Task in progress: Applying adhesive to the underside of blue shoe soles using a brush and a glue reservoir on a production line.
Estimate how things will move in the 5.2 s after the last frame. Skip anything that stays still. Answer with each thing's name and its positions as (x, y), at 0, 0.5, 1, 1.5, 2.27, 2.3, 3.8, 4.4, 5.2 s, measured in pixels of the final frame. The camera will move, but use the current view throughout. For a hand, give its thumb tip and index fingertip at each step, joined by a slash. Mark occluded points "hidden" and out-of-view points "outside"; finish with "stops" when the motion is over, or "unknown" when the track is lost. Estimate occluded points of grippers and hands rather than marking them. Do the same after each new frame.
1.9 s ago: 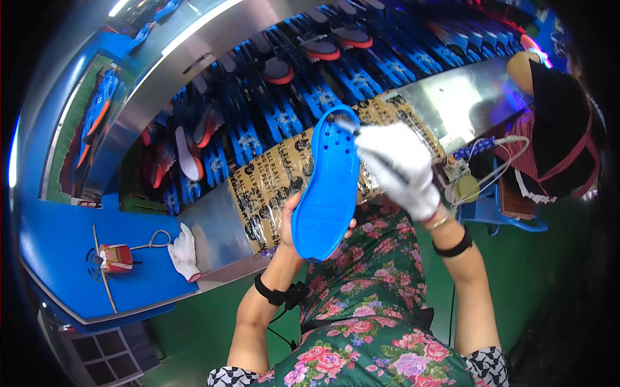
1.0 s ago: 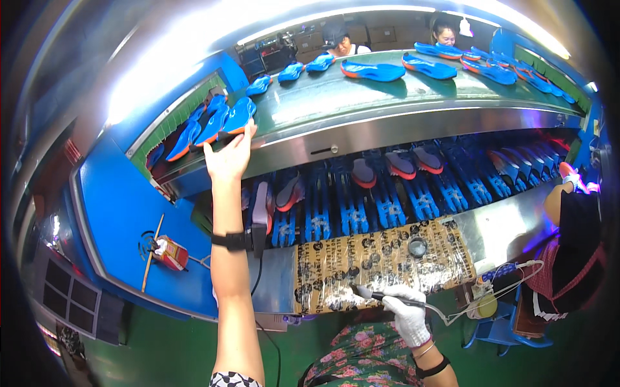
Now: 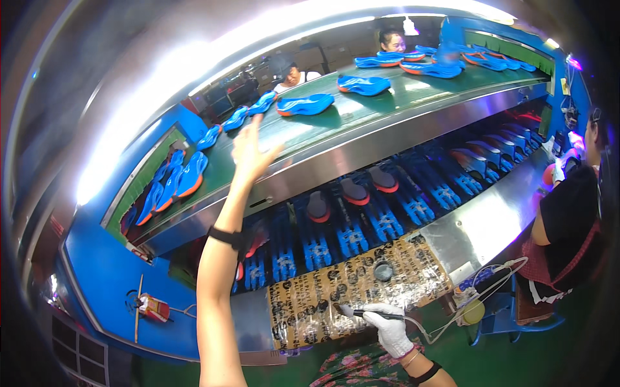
blue shoe sole with orange trim: (305, 104) (298, 103) (259, 135) (236, 229) (348, 325) (347, 324) (324, 315) (312, 305) (312, 296)
glue brush with feed tube: (366, 313) (386, 307) (375, 311) (381, 302) (361, 321) (361, 320) (346, 343) (338, 352) (347, 347)
left hand: (281, 148)/(257, 117) (318, 122)/(304, 90) (218, 151)/(224, 141) (246, 245)/(227, 232) (310, 313)/(348, 300) (308, 312)/(348, 298) (290, 314)/(333, 311) (279, 305)/(331, 311) (274, 293)/(327, 290)
right hand: (365, 316)/(365, 309) (385, 308)/(385, 301) (373, 312)/(371, 305) (380, 305)/(378, 296) (357, 327)/(359, 316) (358, 327)/(359, 315) (341, 348)/(339, 340) (336, 357)/(334, 349) (343, 354)/(341, 347)

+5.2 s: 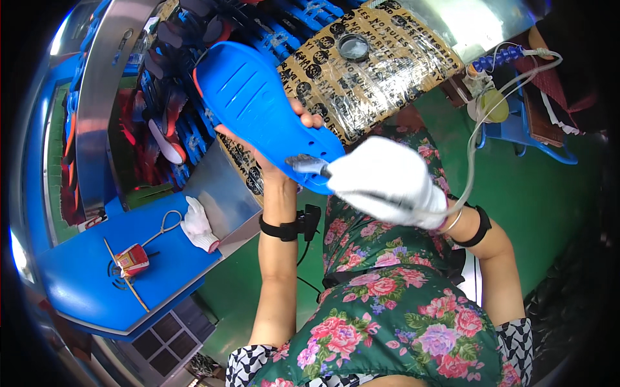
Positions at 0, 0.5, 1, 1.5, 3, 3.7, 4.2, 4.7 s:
blue shoe sole with orange trim: (263, 114) (288, 122) (320, 125) (275, 115) (319, 139) (278, 119) (267, 113) (267, 113)
glue brush with feed tube: (347, 177) (354, 209) (342, 195) (359, 130) (330, 146) (329, 148) (332, 184) (340, 197)
left hand: (213, 138)/(280, 94) (222, 120)/(310, 92) (268, 99)/(335, 107) (249, 132)/(261, 110) (296, 170)/(336, 136) (267, 149)/(313, 101) (249, 145)/(313, 93) (241, 140)/(302, 89)
right hand: (345, 189)/(338, 181) (351, 218)/(340, 211) (346, 213)/(337, 208) (360, 134)/(356, 122) (334, 164)/(318, 151) (333, 176)/(319, 163) (335, 191)/(324, 183) (336, 212)/(324, 206)

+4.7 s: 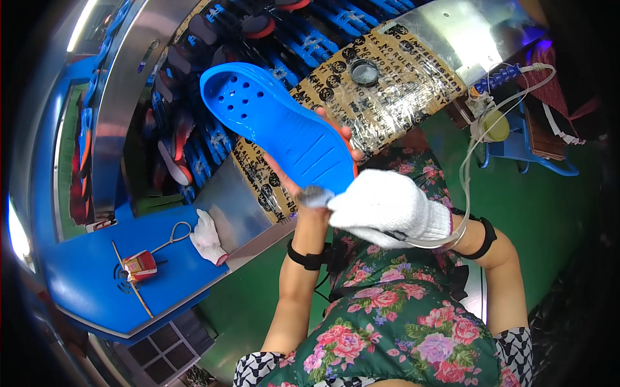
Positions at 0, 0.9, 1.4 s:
blue shoe sole with orange trim: (283, 131) (316, 115) (349, 122)
glue brush with feed tube: (351, 210) (363, 182) (361, 209)
left hand: (258, 155)/(316, 109) (262, 154)/(343, 111) (279, 157)/(351, 125)
right hand: (346, 225)/(335, 219) (362, 196)/(356, 185) (364, 227)/(354, 221)

